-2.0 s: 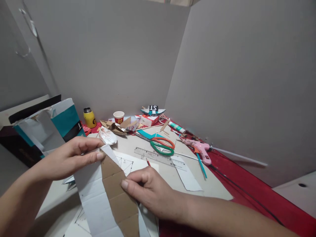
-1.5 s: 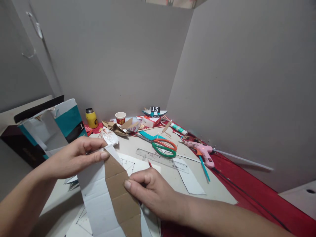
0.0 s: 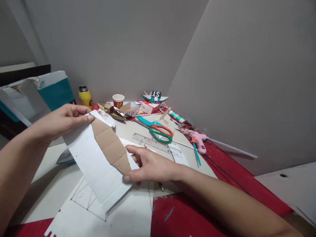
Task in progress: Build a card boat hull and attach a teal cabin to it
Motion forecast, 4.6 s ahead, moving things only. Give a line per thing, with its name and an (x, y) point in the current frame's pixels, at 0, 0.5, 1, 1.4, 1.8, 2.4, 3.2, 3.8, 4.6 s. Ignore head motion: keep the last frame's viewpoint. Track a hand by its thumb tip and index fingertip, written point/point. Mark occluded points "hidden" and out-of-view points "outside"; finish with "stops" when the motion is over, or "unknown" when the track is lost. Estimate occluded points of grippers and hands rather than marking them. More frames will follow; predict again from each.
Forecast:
white cardboard sheet: (96, 163) (95, 165) (92, 160) (88, 169) (80, 189) (77, 189) (67, 191) (70, 192) (71, 193)
brown pointed cardboard hull template: (112, 147) (109, 145) (106, 140) (107, 154) (111, 174) (109, 173) (110, 180) (113, 182) (113, 182)
green and orange handled scissors: (157, 131) (157, 131) (157, 131) (153, 130) (153, 131) (177, 127) (152, 165) (149, 166) (152, 165)
left hand: (98, 118)/(103, 118) (92, 115)/(96, 118) (91, 116)/(92, 114) (87, 113)/(90, 118) (91, 125)/(93, 137) (80, 120)/(87, 131) (82, 128)/(86, 143) (87, 127)/(81, 146) (90, 128)/(77, 146)
right hand: (124, 180)/(114, 158) (123, 179)/(111, 158) (123, 173)/(111, 156) (164, 135)/(159, 132) (163, 135)/(161, 131) (169, 133)/(173, 136) (156, 187)/(146, 177) (151, 187)/(151, 181) (153, 181)/(157, 177)

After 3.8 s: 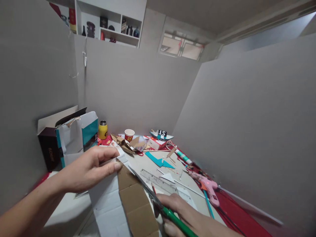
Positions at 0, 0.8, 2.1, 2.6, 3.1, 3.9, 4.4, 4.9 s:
white cardboard sheet: (111, 205) (111, 206) (113, 207) (114, 209) (115, 209) (117, 212) (123, 180) (129, 123)
brown pointed cardboard hull template: (136, 204) (137, 204) (138, 207) (140, 209) (140, 209) (137, 217) (138, 185) (134, 139)
green and orange handled scissors: (159, 204) (161, 206) hidden (159, 202) (156, 190) (151, 167) (164, 149) (183, 130)
left hand: (123, 163)/(116, 174) (125, 163)/(114, 173) (129, 169)/(117, 177) (130, 170)/(121, 171) (131, 171)/(122, 171) (133, 175)/(126, 175) (114, 135)/(115, 134) (141, 166)/(143, 156)

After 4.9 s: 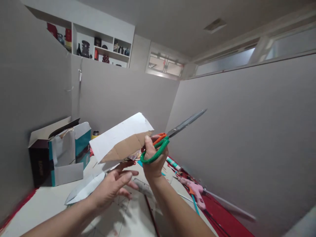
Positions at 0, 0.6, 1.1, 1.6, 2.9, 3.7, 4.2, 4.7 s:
white cardboard sheet: (121, 134) (100, 132) (110, 135) (105, 138) (88, 123) (95, 128) (96, 129) (93, 127)
brown pointed cardboard hull template: (126, 147) (97, 148) (103, 151) (98, 153) (79, 142) (88, 144) (88, 145) (85, 143)
green and orange handled scissors: (165, 138) (154, 150) (156, 157) (150, 160) (141, 201) (142, 202) (142, 200) (149, 189)
left hand: (133, 172)/(135, 164) (110, 151)/(112, 158) (114, 155)/(115, 161) (122, 161)/(123, 163) (110, 157)/(110, 160) (114, 161)/(115, 161) (115, 160)/(116, 160) (112, 156)/(113, 156)
right hand: (148, 136)/(150, 140) (133, 150)/(137, 153) (136, 158)/(142, 162) (130, 161)/(136, 163) (141, 227)/(139, 215) (140, 220)/(137, 216) (143, 221)/(138, 214) (145, 199)/(140, 199)

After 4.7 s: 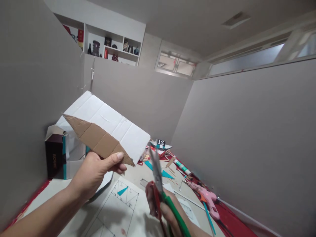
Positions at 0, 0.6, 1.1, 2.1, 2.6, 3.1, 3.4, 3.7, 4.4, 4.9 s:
white cardboard sheet: (106, 124) (112, 128) (118, 127) (103, 117) (111, 121) (112, 123) (113, 123) (114, 125) stops
brown pointed cardboard hull template: (99, 140) (105, 145) (112, 142) (95, 134) (102, 137) (103, 139) (104, 139) (105, 140) stops
green and orange handled scissors: (161, 191) (167, 161) (167, 160) (150, 200) (147, 200) (147, 200) (148, 200) stops
left hand: (125, 154)/(125, 154) (129, 155)/(129, 161) (124, 149)/(125, 152) (118, 149)/(110, 164) (124, 154)/(117, 170) (126, 155)/(119, 171) stops
right hand: (157, 201)/(150, 200) (140, 164)/(143, 162) (142, 161)/(145, 159) (148, 219)/(139, 208) (143, 220)/(139, 212) (143, 219)/(141, 211) (144, 221)/(140, 208) (144, 216)/(145, 211) (146, 214)/(149, 215) (145, 212)/(154, 215)

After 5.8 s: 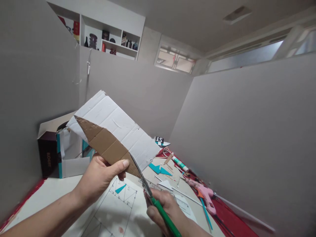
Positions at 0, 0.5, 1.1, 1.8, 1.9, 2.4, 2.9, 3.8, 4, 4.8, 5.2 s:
white cardboard sheet: (115, 127) (122, 133) (118, 129) (119, 134) (118, 133) (123, 134) (122, 133) (116, 126) (118, 129) (120, 131) (123, 137)
brown pointed cardboard hull template: (106, 144) (114, 151) (109, 145) (111, 154) (110, 154) (113, 148) (111, 148) (106, 142) (108, 144) (111, 146) (115, 150)
green and orange handled scissors: (150, 196) (151, 198) (157, 202) (171, 171) (168, 167) (166, 165) (168, 168) (160, 195) (158, 201) (154, 197) (145, 187)
left hand: (128, 159)/(121, 175) (134, 166)/(126, 182) (128, 160)/(122, 173) (138, 168)/(136, 177) (136, 167)/(136, 177) (123, 148)/(123, 149) (124, 151)/(125, 149) (121, 149)/(118, 155) (121, 151)/(119, 156) (124, 152)/(122, 157) (125, 153)/(127, 152)
right hand: (146, 211)/(153, 213) (151, 209)/(156, 217) (163, 227)/(155, 223) (141, 172)/(141, 173) (140, 171)/(139, 174) (139, 164)/(139, 162) (139, 165)/(138, 159) unknown

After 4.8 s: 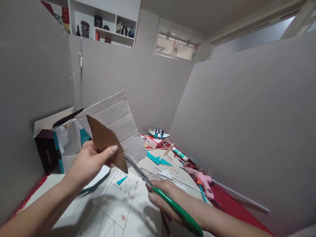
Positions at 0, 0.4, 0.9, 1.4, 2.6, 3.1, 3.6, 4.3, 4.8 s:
white cardboard sheet: (116, 125) (120, 131) (121, 131) (123, 132) (129, 139) (131, 141) (133, 144) stops
brown pointed cardboard hull template: (107, 142) (112, 145) (111, 146) (113, 148) (122, 159) (123, 161) (126, 165) stops
green and orange handled scissors: (153, 188) (144, 179) (146, 180) (148, 184) (150, 187) (151, 188) (153, 189) stops
left hand: (120, 147)/(119, 151) (122, 147)/(124, 146) (125, 148)/(127, 148) (126, 150)/(127, 153) (131, 157)/(134, 158) (134, 159)/(137, 159) (134, 160)/(138, 161) (135, 162)/(140, 161) (135, 163)/(139, 160)
right hand: (147, 194)/(158, 207) (140, 184)/(148, 200) (143, 186)/(150, 201) (144, 189)/(151, 201) (148, 193)/(157, 203) (150, 194)/(154, 205) (153, 199)/(153, 210) (156, 200)/(152, 198) (152, 199)/(156, 209)

